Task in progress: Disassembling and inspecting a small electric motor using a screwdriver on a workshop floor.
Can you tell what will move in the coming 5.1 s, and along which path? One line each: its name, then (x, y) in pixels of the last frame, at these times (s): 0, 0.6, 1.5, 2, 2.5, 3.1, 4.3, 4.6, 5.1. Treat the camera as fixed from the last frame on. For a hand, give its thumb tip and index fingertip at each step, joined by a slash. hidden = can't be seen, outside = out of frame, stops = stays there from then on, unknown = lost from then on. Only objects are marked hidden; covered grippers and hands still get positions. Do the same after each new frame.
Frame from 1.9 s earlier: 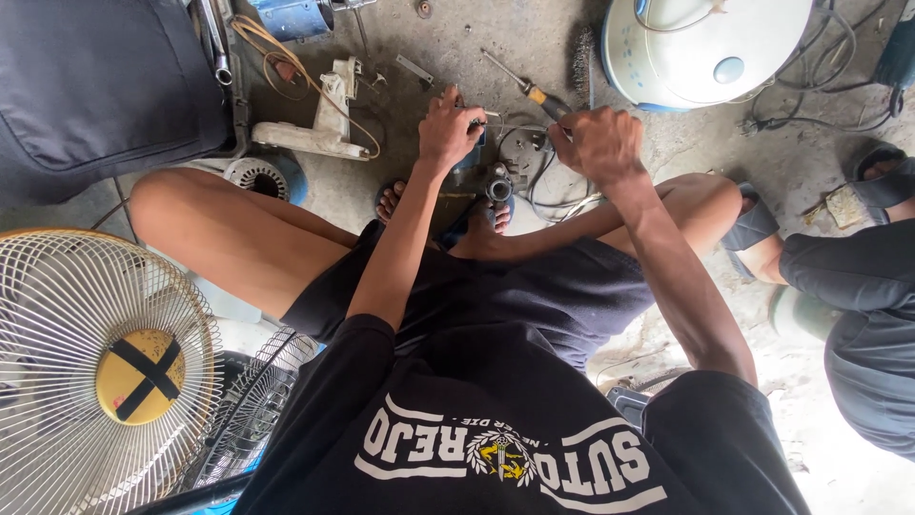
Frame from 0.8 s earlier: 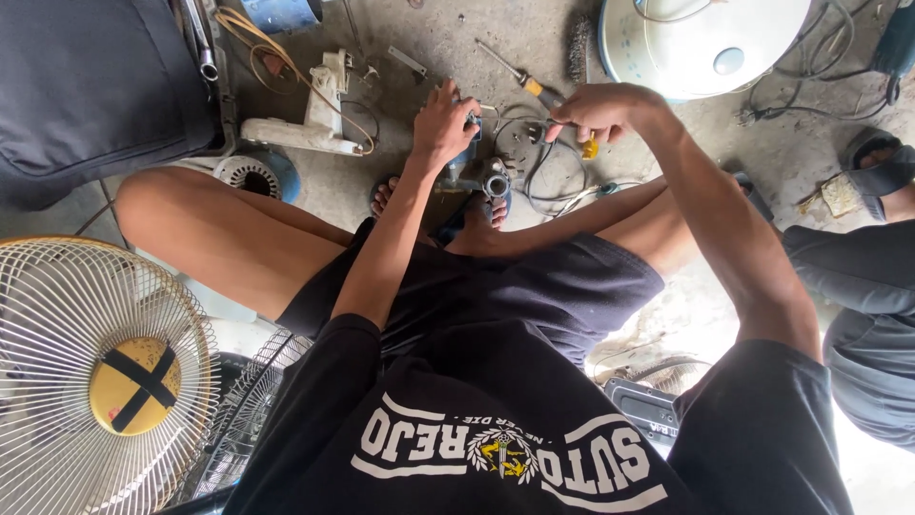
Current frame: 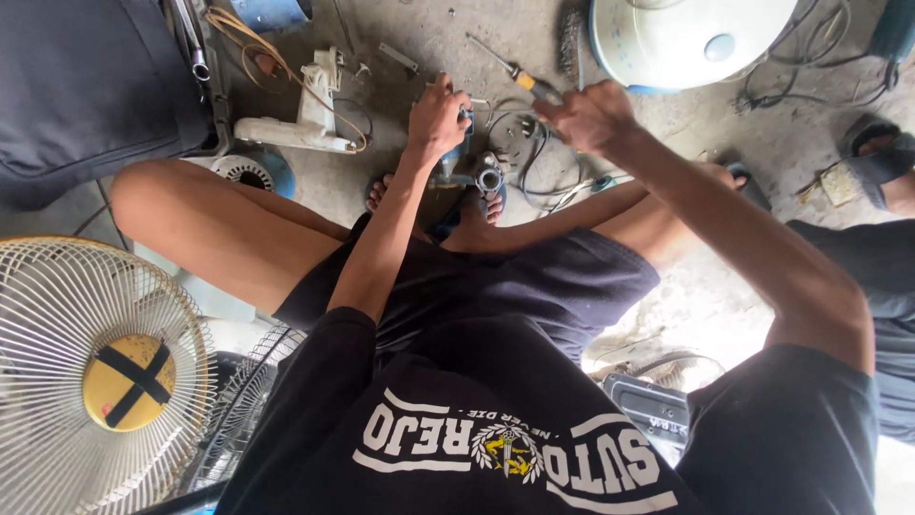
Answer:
blue electric pump motor: (457, 152) (452, 146) (453, 152) (455, 158) (462, 135) (463, 137) (459, 128) (454, 123) (447, 122)
screwdriver with yellow and black handle: (520, 77) (520, 77) (520, 77) (520, 77) (520, 77) (536, 68) (537, 68) (531, 65) (551, 93)
left hand: (461, 121)/(464, 108) (470, 123)/(460, 105) (468, 116)/(458, 110) (472, 121)/(461, 113) (471, 127)/(464, 105) (471, 134)/(464, 105) (462, 113)/(452, 109) (435, 124)/(406, 100) (428, 106)/(408, 118)
right hand: (545, 113)/(544, 102) (532, 131)/(525, 119) (523, 110)/(506, 114) (526, 138)/(513, 131) (542, 152)/(520, 132) (555, 122)/(547, 101) (549, 89)/(556, 67) (542, 79)/(547, 73) (540, 117)/(557, 113)

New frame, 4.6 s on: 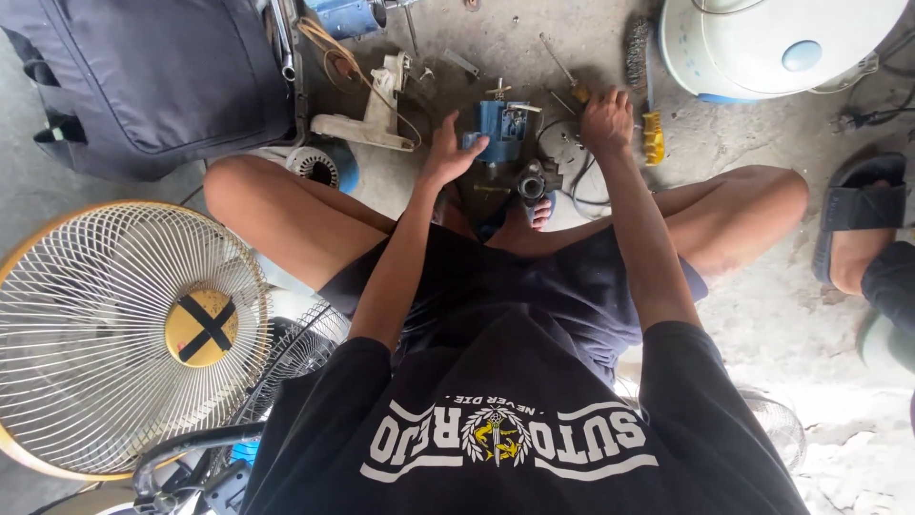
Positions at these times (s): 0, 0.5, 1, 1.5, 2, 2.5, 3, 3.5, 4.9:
blue electric pump motor: (500, 140) (496, 139) (494, 146) (484, 137) (484, 130) (482, 136) (482, 130) (488, 134) (488, 143)
wire brush with yellow handle: (649, 97) (649, 97) (649, 97) (649, 97) (649, 97) (632, 112) (619, 104) (538, 164) (549, 138)
screwdriver with yellow and black handle: (578, 89) (594, 116) (578, 113) stops
left hand: (482, 140)/(458, 117) (478, 123)/(461, 133) (476, 129)/(459, 141) (473, 152)/(461, 159) (478, 156)/(483, 167) (474, 134)/(423, 120) (484, 140)/(436, 117) (484, 143)/(449, 135) (480, 148)/(462, 142)
right hand: (596, 103)/(603, 97) (592, 140)/(611, 136) (498, 196)/(537, 168) (539, 137)/(523, 107) (551, 107)/(515, 66) (632, 156)/(651, 135) (609, 142)/(626, 138) (532, 195)/(535, 188) (532, 167)/(539, 175)

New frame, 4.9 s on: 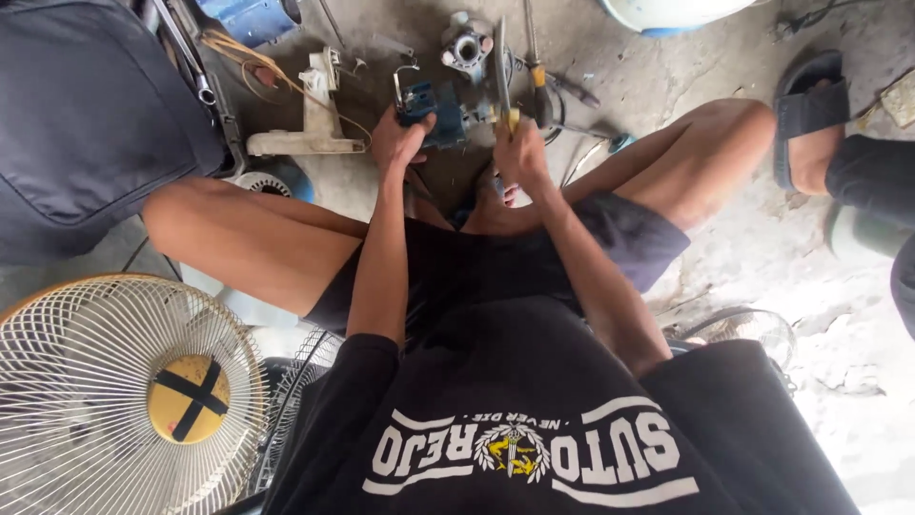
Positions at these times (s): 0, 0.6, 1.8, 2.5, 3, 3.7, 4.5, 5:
wire brush with yellow handle: (505, 94) (505, 133) (500, 70) (506, 107) (512, 108) (505, 110) (508, 126) (502, 126)
right hand: (494, 130)/(503, 137) (504, 171)/(502, 177) (493, 111)/(506, 126) (512, 138)/(509, 157) (517, 137)/(513, 153) (506, 136)/(514, 155) (521, 184)/(522, 157) (496, 156)/(502, 178)

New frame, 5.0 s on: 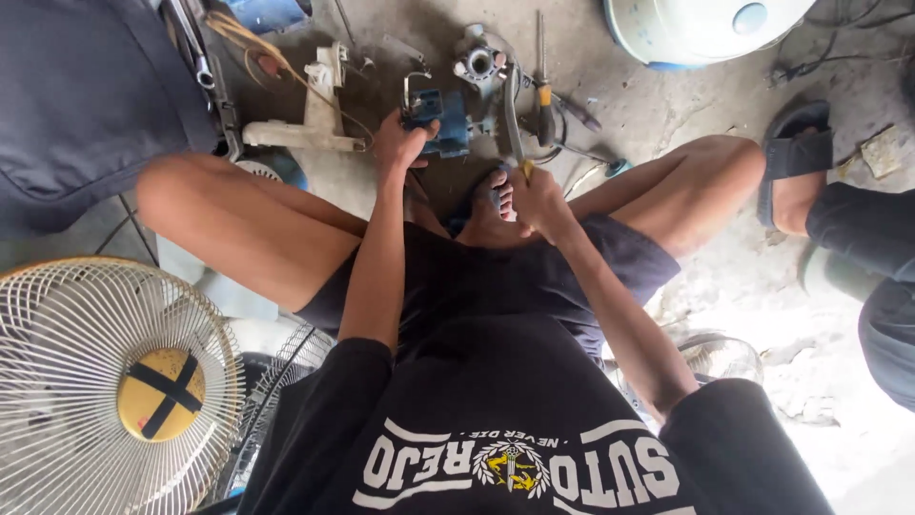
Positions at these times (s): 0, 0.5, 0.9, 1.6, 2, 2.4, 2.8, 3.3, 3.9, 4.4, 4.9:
blue electric pump motor: (446, 122) (439, 124) (442, 124) (440, 109) (450, 114) (457, 82) (452, 107) (456, 99) (455, 105) (460, 118) (463, 113)
wire brush with yellow handle: (516, 140) (508, 140) (508, 122) (499, 80) (506, 81) (513, 59) (503, 82) (499, 98) (500, 102) (505, 117) (506, 123)
left hand: (439, 125)/(410, 121) (433, 129)/(413, 125) (428, 131)/(412, 123) (422, 115)/(393, 111) (441, 174)/(428, 69) (437, 119)/(432, 59) (433, 107)/(430, 81) (434, 143)/(429, 74) (442, 147)/(430, 76) (432, 145)/(431, 90) (439, 127)/(436, 87)
right hand: (502, 169)/(506, 191) (508, 173)/(514, 192) (511, 183)/(518, 153) (500, 126)/(507, 131) (499, 124)/(509, 129) (509, 107)/(519, 113) (501, 115)/(505, 103) (498, 137)/(499, 113) (501, 139)/(504, 127) (504, 155)/(507, 122) (496, 170)/(504, 120)

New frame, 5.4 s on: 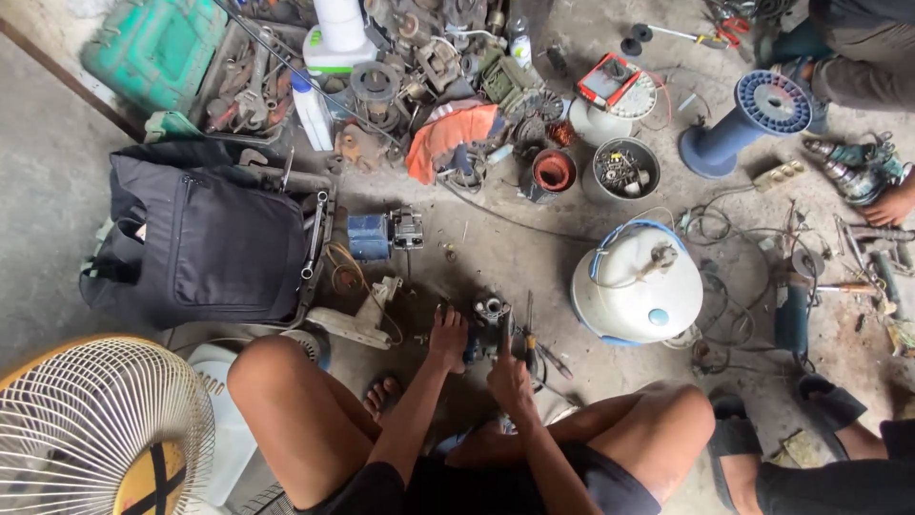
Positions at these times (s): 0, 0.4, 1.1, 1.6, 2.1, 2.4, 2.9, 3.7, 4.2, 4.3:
wire brush with yellow handle: (506, 340) (505, 344) (508, 323) (511, 317) (516, 333) (515, 333) (515, 328) (499, 340) (503, 320) (502, 318)
right hand: (497, 373)/(510, 337) (497, 380)/(503, 353) (495, 354)/(509, 322) (501, 350)/(512, 324) (506, 358)/(517, 330) (508, 360)/(518, 330) (504, 348)/(507, 335) (489, 372)/(500, 343) (496, 340)/(502, 321) (498, 331)/(502, 314)

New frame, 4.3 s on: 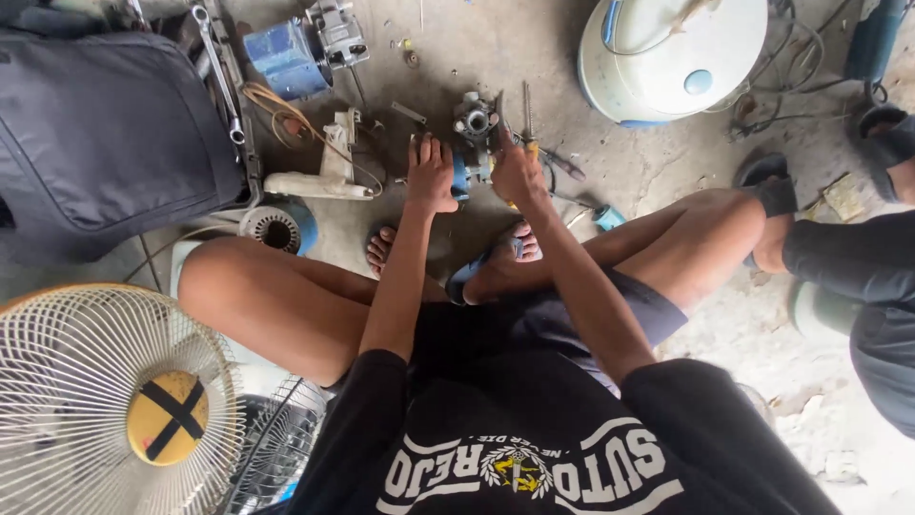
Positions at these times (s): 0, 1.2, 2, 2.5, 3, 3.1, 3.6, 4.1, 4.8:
wire brush with yellow handle: (503, 136) (502, 167) (502, 125) (506, 120) (503, 119) (504, 155) stops
right hand: (500, 155)/(502, 130) (498, 187)/(502, 157) (500, 146)/(504, 122) (498, 150)/(505, 120) (501, 151)/(507, 124) (498, 178)/(504, 149) (498, 182)/(502, 149) stops

